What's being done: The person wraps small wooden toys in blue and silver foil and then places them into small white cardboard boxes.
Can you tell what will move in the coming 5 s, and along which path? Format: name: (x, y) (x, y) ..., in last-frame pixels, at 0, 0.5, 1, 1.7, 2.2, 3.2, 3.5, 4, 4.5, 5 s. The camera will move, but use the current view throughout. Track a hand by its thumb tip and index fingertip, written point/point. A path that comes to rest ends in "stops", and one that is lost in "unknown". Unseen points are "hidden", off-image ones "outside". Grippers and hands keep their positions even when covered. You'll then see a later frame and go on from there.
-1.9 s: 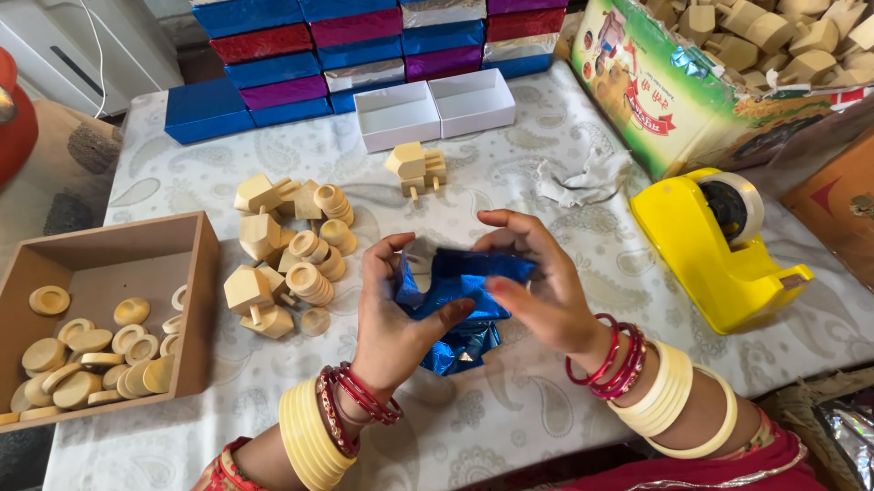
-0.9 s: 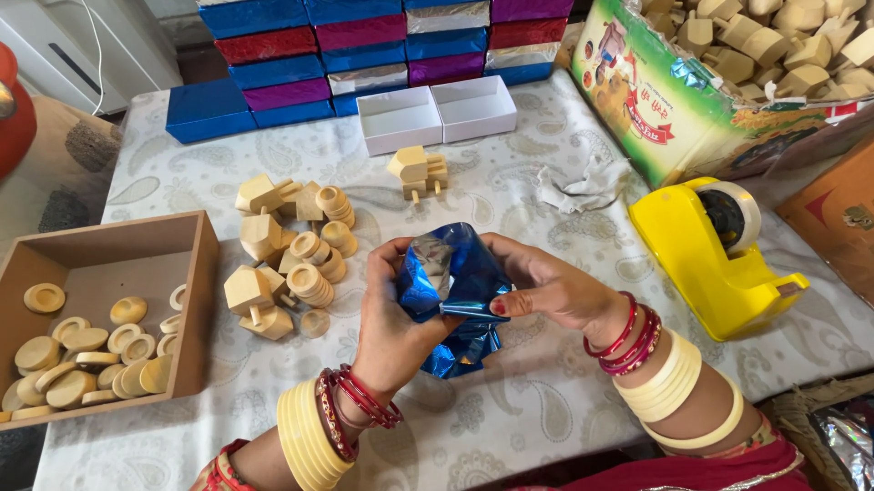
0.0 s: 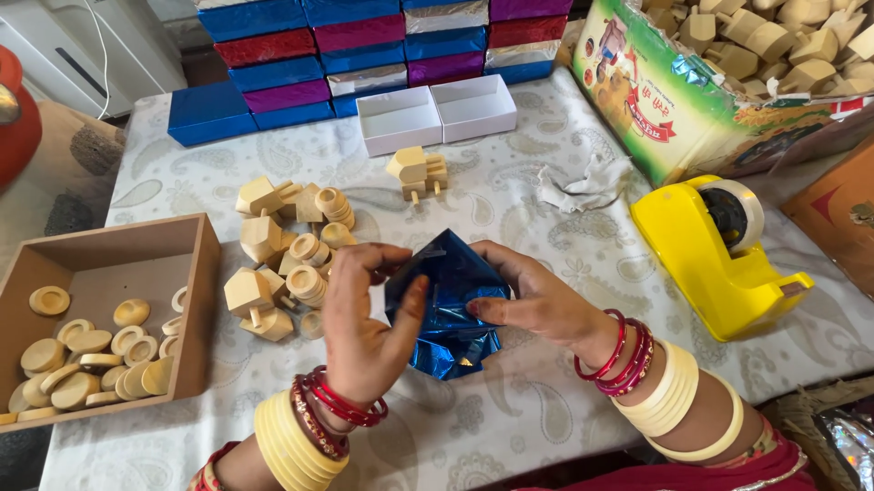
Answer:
left hand: (419, 285)/(394, 250) (378, 289)/(387, 249) (419, 296)/(429, 256) (447, 305)/(448, 274) (396, 261)/(376, 243) (410, 305)/(422, 262) (430, 304)/(435, 262) (433, 294)/(441, 259) (430, 302)/(442, 286) (427, 308)/(440, 285)
right hand: (473, 311)/(447, 269) (478, 305)/(451, 263) (478, 303)/(452, 264) (477, 300)/(453, 259) (474, 303)/(450, 258) (476, 301)/(450, 259) (474, 298)/(452, 254) (473, 296)/(456, 256) (475, 342)/(460, 275) (486, 303)/(472, 286)

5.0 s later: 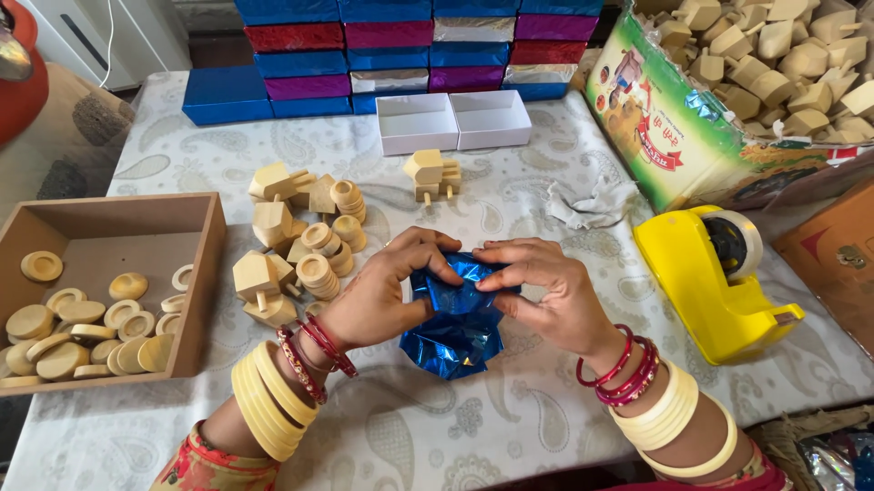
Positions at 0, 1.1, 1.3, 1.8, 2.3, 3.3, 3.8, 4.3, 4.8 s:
small box wrapped in blue foil: (455, 307) (457, 300) (457, 301) (459, 298) (457, 296) (450, 290) (457, 279) (452, 277) (457, 282)
left hand: (436, 305)/(452, 283) (448, 288)/(432, 233) (450, 295)/(431, 247) (440, 293)/(419, 269) (435, 285)/(428, 241) (440, 274)/(418, 220) (442, 264)/(418, 209) stops
right hand: (493, 305)/(483, 287) (506, 307)/(490, 264) (482, 305)/(484, 230) (475, 300)/(469, 248) (594, 229)/(634, 173) (776, 274)/(767, 276) (802, 301)/(818, 273) (797, 315)/(818, 283) (770, 333)/(804, 305)

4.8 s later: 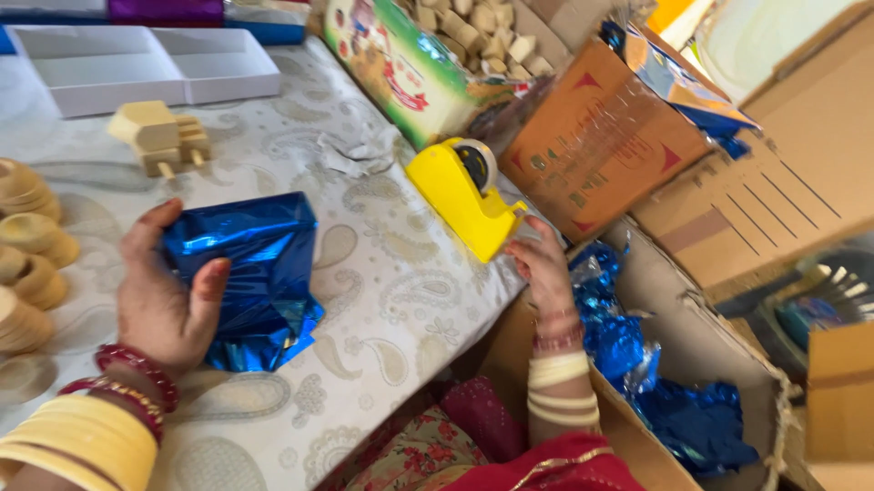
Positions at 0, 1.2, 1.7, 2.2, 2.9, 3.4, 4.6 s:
small box wrapped in blue foil: (250, 276) (269, 276) (281, 270) (283, 272) (307, 247) (287, 276) (223, 215)
left hand: (224, 261)/(168, 205) (265, 274)/(200, 235) (275, 280)/(216, 236) (268, 277)/(212, 233) (225, 269)/(199, 225) (239, 255)/(165, 221) (54, 203)/(98, 176)
right hand: (514, 244)/(526, 219) (316, 274)/(346, 200) (311, 262)/(340, 184) (317, 271)/(349, 182) (332, 267)/(337, 236) (268, 372)/(246, 317) (267, 244)/(239, 200)

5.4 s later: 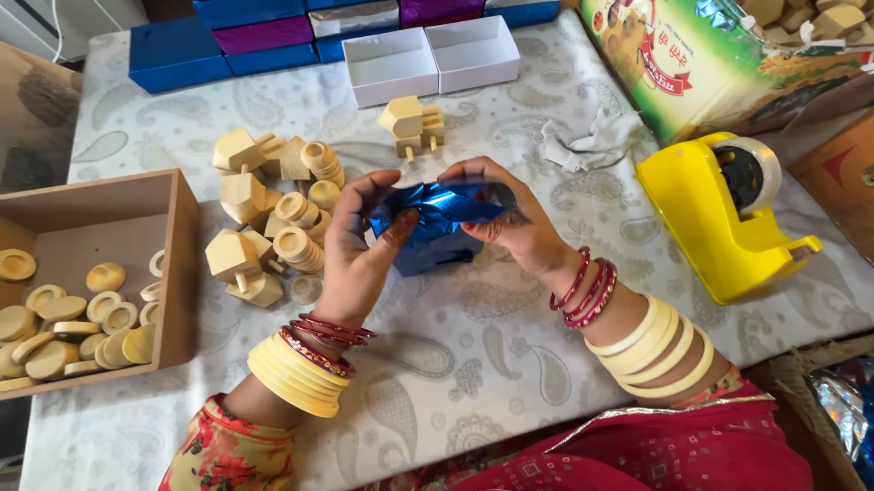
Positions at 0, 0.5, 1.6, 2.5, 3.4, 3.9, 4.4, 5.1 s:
small box wrapped in blue foil: (438, 224) (430, 234) (433, 239) (431, 230) (428, 233) (424, 240) (433, 241) (431, 244)
left hand: (413, 217)/(395, 178) (425, 229)/(394, 179) (422, 235)/(382, 178) (410, 226)/(372, 179) (403, 232)/(369, 178) (404, 240)/(374, 182) (426, 202)/(412, 139) (370, 246)/(386, 187)
right hand: (456, 226)/(444, 178) (504, 212)/(480, 173) (456, 242)/(444, 167) (422, 243)/(447, 160) (509, 176)/(470, 155) (450, 222)/(435, 193) (448, 233)/(432, 211) (453, 238)/(437, 221)

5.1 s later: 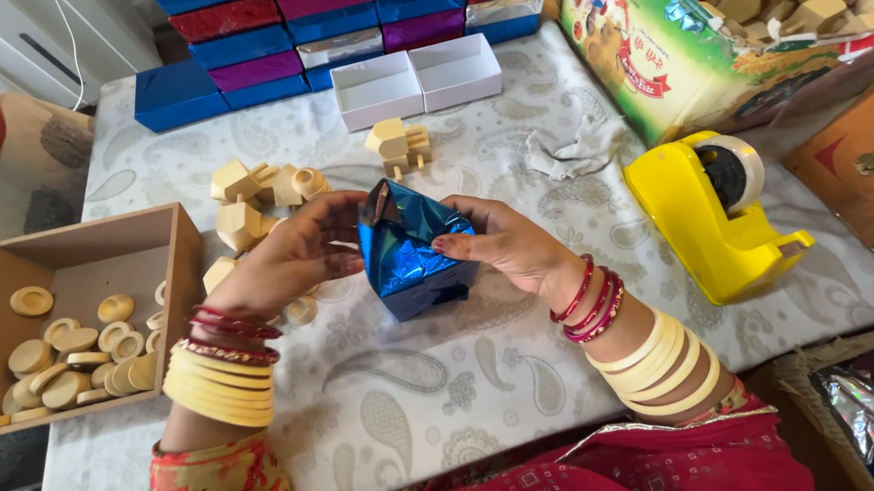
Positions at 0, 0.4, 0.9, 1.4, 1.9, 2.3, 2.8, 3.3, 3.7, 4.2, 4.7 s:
small box wrapped in blue foil: (418, 254) (419, 255) (423, 257) (416, 251) (411, 245) (400, 248) (412, 260) stops
left hand: (355, 259)/(369, 199) (402, 264)/(405, 223) (404, 236)/(396, 227) (401, 234)/(391, 219) (404, 243)/(379, 213) (386, 254)/(371, 210) (385, 259)/(390, 238) (382, 258)/(381, 233) (378, 257)/(380, 225) (383, 254)/(387, 244) (384, 277)/(378, 243)
right hand: (438, 247)/(424, 230) (438, 246)/(424, 228) (437, 244)/(423, 228) (412, 270)/(419, 194) (416, 264)/(439, 164) (409, 255)/(420, 167) (442, 231)/(430, 214) (424, 236)/(419, 218) (438, 238)/(443, 235) (454, 270)/(425, 239) (463, 252)/(433, 235)

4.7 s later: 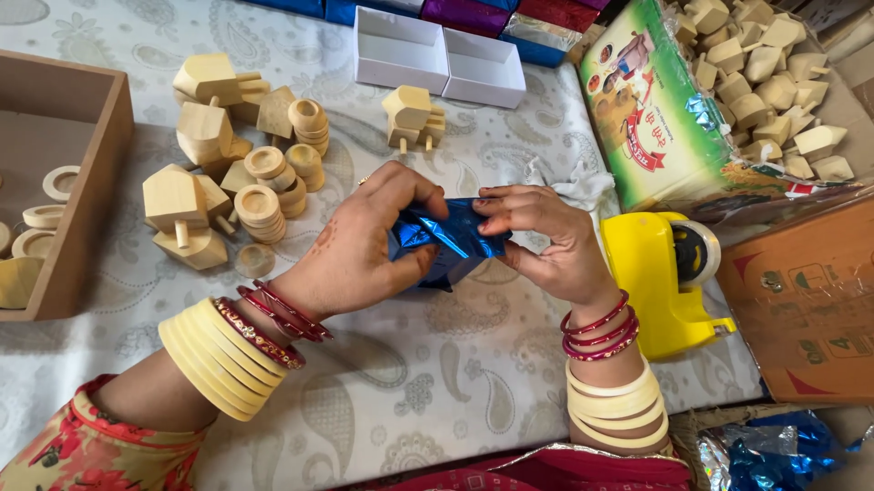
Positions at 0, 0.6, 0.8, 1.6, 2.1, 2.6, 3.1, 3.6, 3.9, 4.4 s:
small box wrapped in blue foil: (451, 241) (453, 237) (454, 231) (439, 230) (432, 230) (426, 236) (406, 240) (408, 227) (413, 223) (405, 236)
left hand: (428, 255)/(437, 218) (418, 264)/(438, 239) (444, 256)/(438, 227) (442, 250)/(405, 183) (434, 256)/(401, 195) (429, 252)/(391, 195) (412, 255)/(374, 200) (418, 245)/(376, 192) (422, 241)/(379, 193) (415, 257)/(375, 201)
right hand: (498, 252)/(488, 227) (488, 255)/(479, 251) (495, 249)/(480, 247) (461, 246)/(485, 172) (703, 269)/(733, 257) (708, 307)/(699, 308) (708, 299)/(708, 290) (732, 335)/(765, 325) (705, 345)/(729, 337) (707, 355)/(698, 351)

